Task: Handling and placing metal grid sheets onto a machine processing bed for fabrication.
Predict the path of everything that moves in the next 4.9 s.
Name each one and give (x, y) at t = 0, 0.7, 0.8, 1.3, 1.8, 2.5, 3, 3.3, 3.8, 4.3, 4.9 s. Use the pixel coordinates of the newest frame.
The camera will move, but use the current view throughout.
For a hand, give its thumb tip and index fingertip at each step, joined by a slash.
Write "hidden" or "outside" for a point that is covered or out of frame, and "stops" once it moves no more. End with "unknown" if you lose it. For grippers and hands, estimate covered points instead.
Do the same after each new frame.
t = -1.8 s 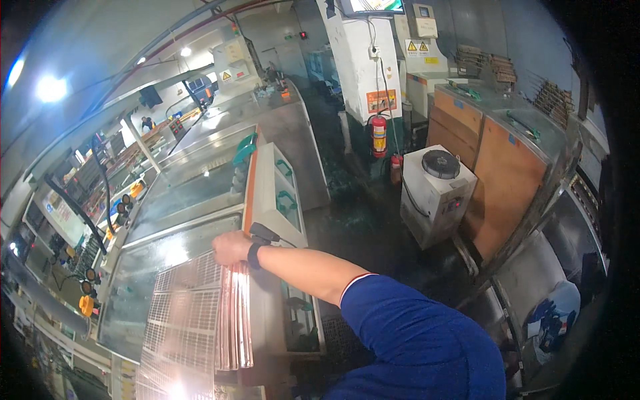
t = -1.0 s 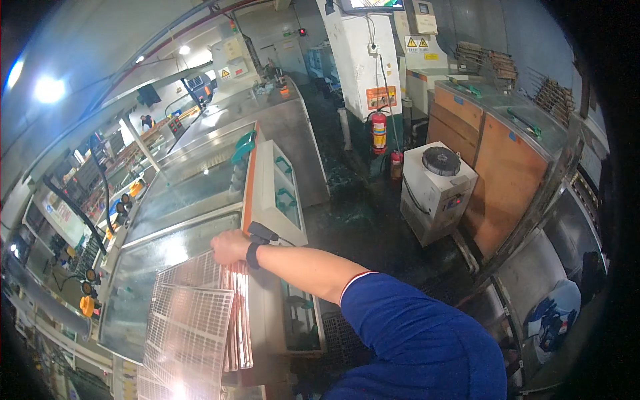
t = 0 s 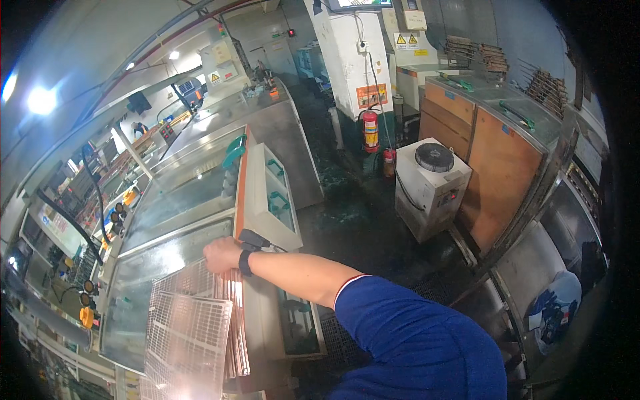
copper grid sheet: (186, 350) (184, 354) (184, 355) (183, 356) (184, 355) (182, 354) (183, 356) (183, 358) outside outside outside
right hand: (211, 262)/(216, 259) (211, 262)/(217, 260) (211, 262)/(217, 260) (211, 262)/(217, 260) (211, 262)/(216, 258) (211, 261)/(216, 257) (210, 260)/(216, 257) (211, 260)/(217, 257) (216, 251)/(222, 246) stops

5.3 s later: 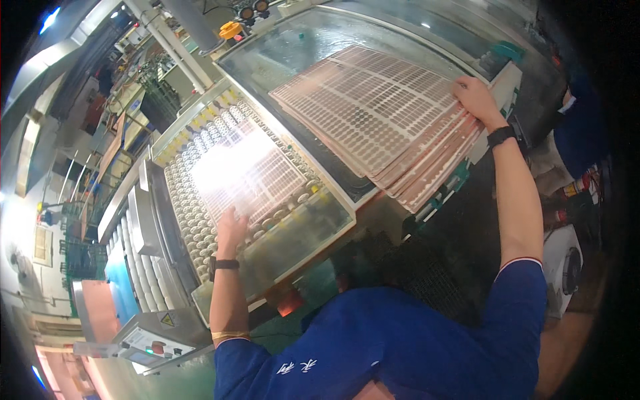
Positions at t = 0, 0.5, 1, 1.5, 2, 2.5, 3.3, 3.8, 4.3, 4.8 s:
copper grid sheet: (365, 105) (365, 105) (362, 99) (337, 119) (312, 127) stops
left hand: (248, 214)/(234, 206) (354, 185)/(358, 154) (286, 167)/(294, 155) (267, 207)/(267, 194) (293, 238)/(282, 228) (296, 239)/(287, 231) (307, 233)/(300, 232) (312, 221)/(307, 220) (308, 217)/(304, 218) (291, 208)/(284, 201)
right hand: (454, 86)/(455, 87) (444, 82)/(452, 83) (444, 74)/(450, 83) (448, 85)/(451, 87) (453, 85)/(457, 88) (447, 83)/(458, 79) (438, 72)/(444, 80) (454, 66)/(461, 65) (457, 64)/(460, 62) (468, 70)/(469, 67)

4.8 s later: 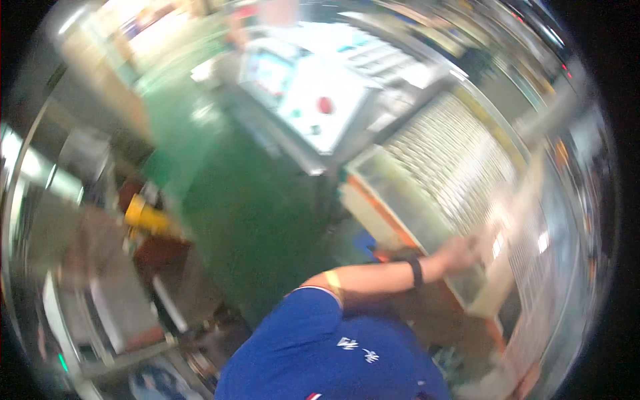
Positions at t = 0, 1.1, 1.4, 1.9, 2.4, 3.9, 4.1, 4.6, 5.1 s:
copper grid sheet: (532, 265) (514, 203) (471, 153) (464, 163) (473, 162) hidden hidden hidden (527, 219)
copper grid sheet: (532, 295) (532, 295) (532, 295) (532, 295) (532, 295) (530, 275) (528, 274) (523, 267) (519, 294)
left hand: (476, 252)/(473, 241) (464, 159)/(468, 157) (420, 127)/(424, 125) (425, 148)/(416, 142) (439, 166)/(434, 148) (492, 264)/(501, 256) (488, 245)/(493, 229) (482, 237)/(484, 233) (489, 255)/(492, 254)
right hand: (534, 360)/(533, 361) (534, 347)/(526, 354) (532, 349)/(529, 356) (532, 353)/(525, 362) (534, 349)/(527, 358) (532, 344)/(526, 345) stops

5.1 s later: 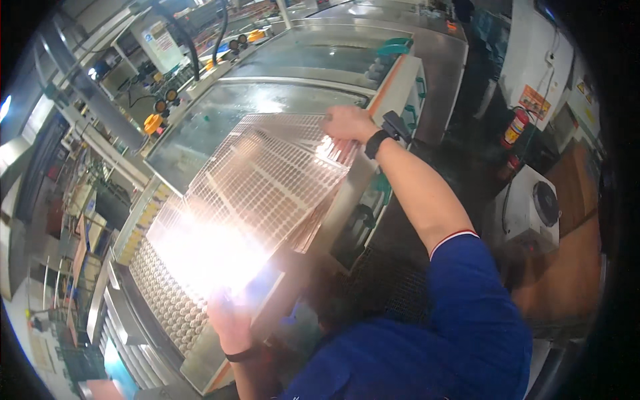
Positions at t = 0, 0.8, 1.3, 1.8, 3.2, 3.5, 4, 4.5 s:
copper grid sheet: (258, 205) (252, 209) (214, 231) (172, 299) (179, 281) stops
copper grid sheet: (290, 128) (290, 128) (290, 128) (290, 128) (290, 128) (259, 172) (252, 198) (250, 199)
left hand: (219, 284)/(220, 274) (222, 280)/(222, 271) (178, 306)/(177, 296) (164, 347)/(163, 341) (244, 251)/(227, 226) (246, 239)/(245, 220) (212, 283)/(213, 260) (219, 282)/(219, 260)
right hand: (327, 124)/(333, 123) (331, 121)/(336, 114) (333, 118)/(339, 113) (336, 118)/(339, 112) (322, 121)/(337, 112) (318, 115)/(335, 121) stops

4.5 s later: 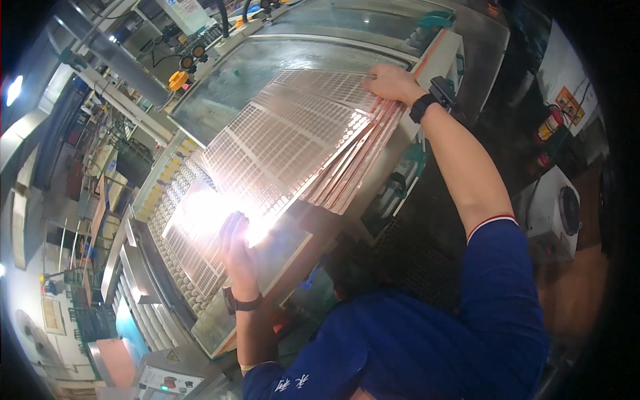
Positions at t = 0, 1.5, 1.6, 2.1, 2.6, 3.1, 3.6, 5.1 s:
copper grid sheet: (198, 238) (211, 221) (210, 222) (214, 219) (213, 217) (203, 211) stops
copper grid sheet: (280, 155) (281, 151) (281, 151) (281, 151) (281, 151) (275, 155) (265, 159) (191, 245)
left hand: (241, 242)/(243, 218) (221, 262)/(210, 264) (223, 261)/(213, 262) (227, 252)/(217, 258) (228, 250)/(216, 253) (229, 226)/(238, 213) (228, 234)/(230, 226) (180, 287)/(178, 288)

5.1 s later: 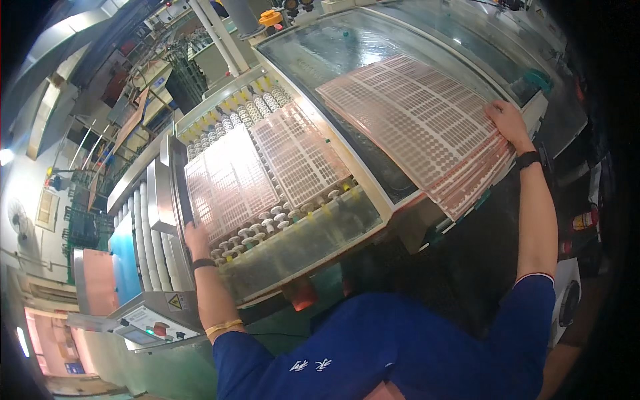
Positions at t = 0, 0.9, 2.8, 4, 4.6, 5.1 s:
copper grid sheet: (230, 185) (228, 161) (265, 148) hidden hidden hidden
copper grid sheet: (415, 120) (415, 120) (359, 132) (346, 119) (361, 123) (360, 123)
left hand: (200, 226)/(197, 225) (244, 183)/(228, 186) (302, 198)/(297, 180) (310, 195)/(315, 184) (331, 199)/(331, 179) (321, 196)/(322, 184)
right hand: (484, 104)/(489, 108) (489, 106)/(492, 109) (479, 110)/(483, 120) (474, 106)/(477, 109) stops

